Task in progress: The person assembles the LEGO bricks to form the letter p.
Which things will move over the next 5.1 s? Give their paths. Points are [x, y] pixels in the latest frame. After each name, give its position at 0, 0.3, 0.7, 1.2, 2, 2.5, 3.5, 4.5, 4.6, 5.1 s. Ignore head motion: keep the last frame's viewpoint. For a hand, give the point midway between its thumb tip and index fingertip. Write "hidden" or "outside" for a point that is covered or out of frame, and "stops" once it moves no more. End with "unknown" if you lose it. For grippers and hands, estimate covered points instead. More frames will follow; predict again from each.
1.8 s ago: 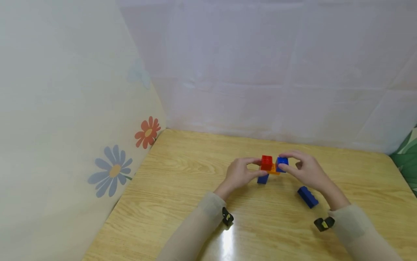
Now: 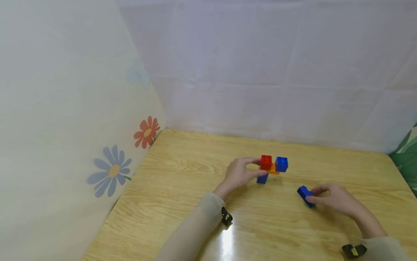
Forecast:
long blue brick: [306, 196] [306, 196] [306, 195] [307, 189] [307, 180] [306, 169] [288, 156] [276, 156] stops
right hand: [292, 193] [293, 196] [293, 195] [293, 188] [291, 181] [292, 169] [276, 157] [262, 156] stops

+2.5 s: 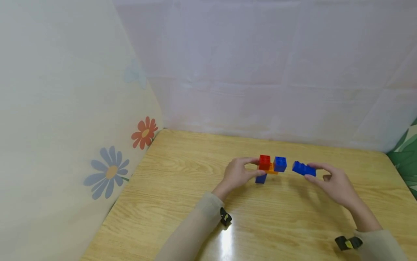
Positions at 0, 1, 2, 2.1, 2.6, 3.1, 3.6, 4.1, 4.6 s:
long blue brick: [304, 169] [286, 156] [275, 156] stops
right hand: [291, 169] [274, 157] [261, 156] [260, 156] [258, 156] [258, 156] [259, 156] [263, 156] [268, 162]

